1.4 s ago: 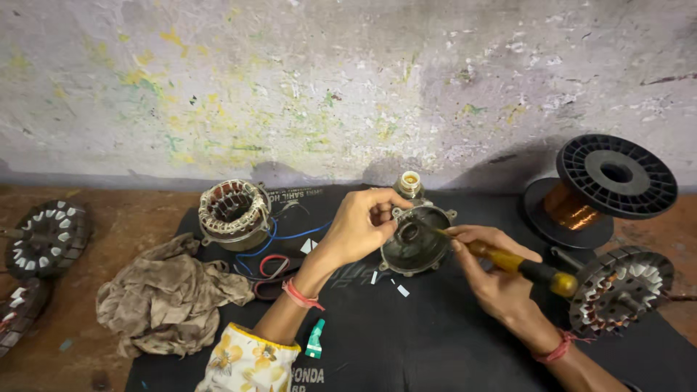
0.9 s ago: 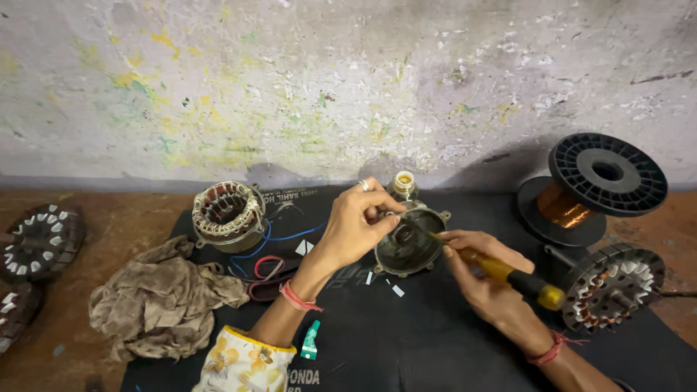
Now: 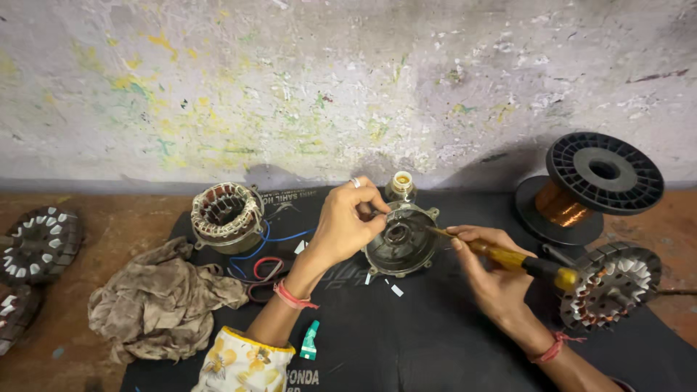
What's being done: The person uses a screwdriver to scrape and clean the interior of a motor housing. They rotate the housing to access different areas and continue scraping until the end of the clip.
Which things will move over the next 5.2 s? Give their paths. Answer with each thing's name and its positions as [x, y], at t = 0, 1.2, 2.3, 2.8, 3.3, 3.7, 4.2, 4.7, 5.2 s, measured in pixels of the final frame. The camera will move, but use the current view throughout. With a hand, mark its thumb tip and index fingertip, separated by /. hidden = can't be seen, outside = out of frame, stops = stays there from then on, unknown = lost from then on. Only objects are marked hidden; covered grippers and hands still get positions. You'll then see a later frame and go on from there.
yellow and black screwdriver: [501, 256] [489, 271] [485, 277] [451, 303] [474, 283] [482, 281] [474, 268] [484, 272] [457, 288]
left hand: [381, 217]/[382, 212] [374, 220]/[372, 213] [372, 223]/[370, 213] [381, 208]/[380, 194] [385, 212]/[375, 207] [386, 207]/[382, 198] [393, 216]/[386, 208] stops
right hand: [458, 241]/[462, 234] [451, 252]/[451, 245] [449, 259]/[450, 258] [432, 285]/[429, 281] [440, 261]/[443, 259] [446, 258]/[451, 255] [431, 252]/[432, 246] [438, 259]/[439, 247] [420, 266]/[424, 261]

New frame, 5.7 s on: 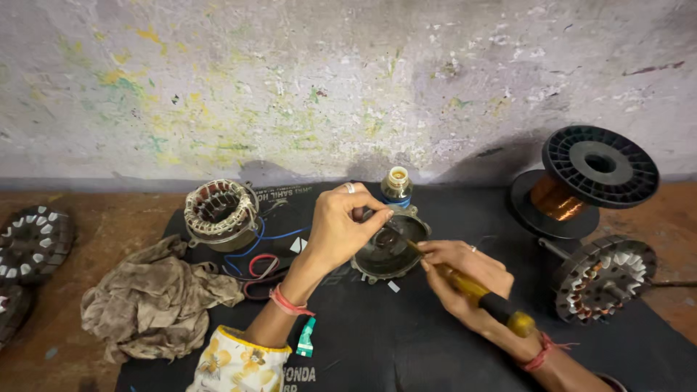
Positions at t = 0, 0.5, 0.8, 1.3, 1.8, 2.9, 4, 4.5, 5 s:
yellow and black screwdriver: [465, 284] [473, 276] [481, 270] [488, 259] [487, 257] [478, 271] [493, 261] stops
left hand: [387, 212]/[384, 209] [388, 212]/[383, 210] [387, 213]/[383, 211] [380, 212]/[376, 211] [378, 212]/[372, 212] [374, 211]/[370, 212] [381, 199]/[376, 194] [376, 208]/[373, 203] [376, 213]/[372, 208]
right hand: [427, 263]/[431, 257] [432, 258]/[436, 252] [434, 256]/[435, 246] [443, 245]/[447, 236] [443, 244]/[449, 234] [435, 255]/[438, 244] [450, 246]/[454, 237] stops

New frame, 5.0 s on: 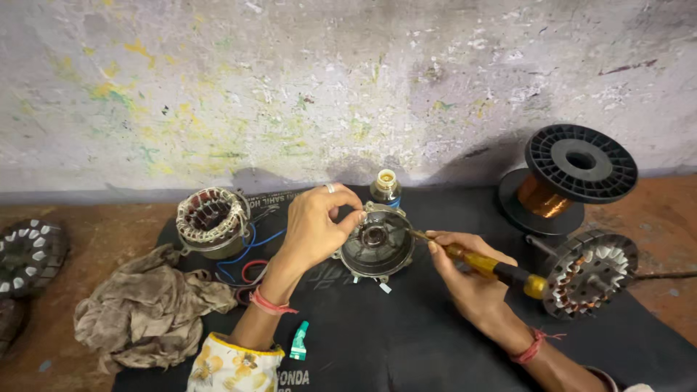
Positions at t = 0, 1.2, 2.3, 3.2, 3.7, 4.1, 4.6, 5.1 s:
yellow and black screwdriver: [474, 259] [431, 294] [454, 271] [462, 275] [462, 275] [467, 277] [461, 277] [456, 276]
left hand: [362, 216]/[357, 211] [360, 217]/[356, 214] [358, 215]/[358, 205] [358, 215]/[358, 207] [353, 215]/[353, 207] [349, 218]/[348, 209] stops
right hand: [434, 247]/[436, 238] [403, 267]/[405, 262] [419, 258]/[424, 250] [423, 258]/[426, 251] [424, 249]/[432, 247] [428, 257]/[433, 252] [423, 254]/[434, 250] [420, 256]/[433, 254]

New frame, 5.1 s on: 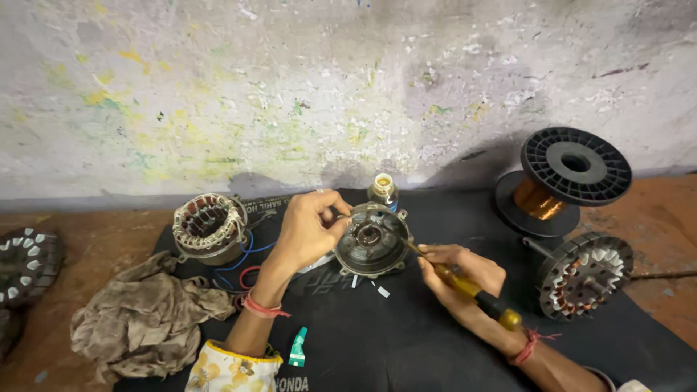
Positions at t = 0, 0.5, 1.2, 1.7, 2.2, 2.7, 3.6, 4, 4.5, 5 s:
round gray metal motor housing: [371, 240] [372, 242] [373, 243] [371, 243] [370, 242] [368, 245] [372, 236] [368, 235] [332, 230] [324, 221]
yellow and black screwdriver: [456, 281] [458, 287] [464, 279] [472, 274] [470, 275] [467, 281] [469, 273] [450, 256] [389, 203] [398, 219]
left hand: [347, 222]/[345, 215] [349, 224]/[345, 218] [352, 227]/[348, 220] [348, 227]/[345, 220] [347, 227]/[345, 217] [357, 226]/[352, 216] [352, 219]/[346, 215] [348, 217]/[343, 211] [316, 205]/[309, 201] [309, 204]/[302, 197]
right hand: [420, 261]/[433, 259] [420, 263]/[428, 261] [424, 256]/[428, 252] [429, 250]/[435, 250] [430, 253]/[436, 254] [425, 255]/[432, 255] [429, 250]/[436, 247] [409, 241]/[414, 238] [359, 212]/[359, 207] [367, 220]/[372, 211]

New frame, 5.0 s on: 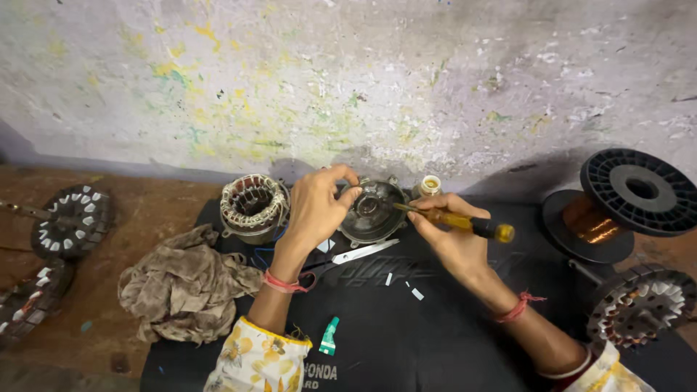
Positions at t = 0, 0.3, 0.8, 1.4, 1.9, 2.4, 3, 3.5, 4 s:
yellow and black screwdriver: [446, 219] [451, 221] [446, 234] [444, 237] [434, 242] [427, 244] [445, 244] stops
left hand: [358, 192]/[352, 185] [360, 190]/[364, 171] [358, 190]/[364, 172] [360, 192]/[363, 176] [360, 193]/[363, 176] [361, 192]/[365, 176] [352, 193]/[358, 177] [356, 189]/[348, 181] [353, 188]/[348, 181]
right hand: [415, 216]/[421, 207] [415, 208]/[422, 201] [413, 215]/[421, 210] [410, 218]/[419, 214] [403, 219]/[411, 216] [400, 226]/[403, 220] [412, 224]/[419, 220] stops

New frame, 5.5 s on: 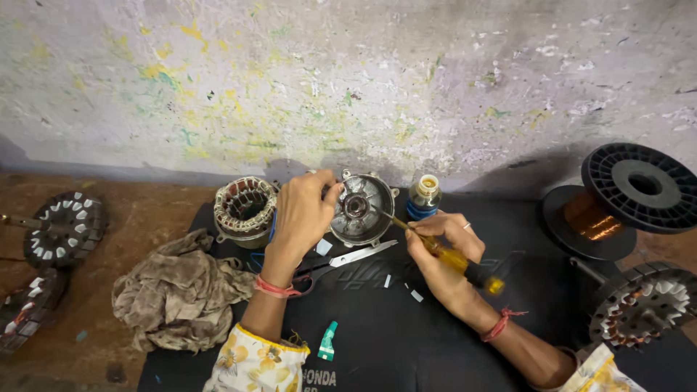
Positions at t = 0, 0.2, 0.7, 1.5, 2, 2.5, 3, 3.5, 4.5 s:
yellow and black screwdriver: [439, 249] [438, 244] [437, 241] [447, 238] [459, 226] [452, 226] [443, 244] [439, 243] [439, 253]
right hand: [410, 228]/[419, 230] [410, 225]/[417, 225] [408, 225]/[412, 226] [418, 229]/[424, 234] [433, 217]/[436, 221] [421, 214]/[430, 215] [413, 229]/[420, 230] [411, 227]/[417, 228] [412, 234]/[419, 236]

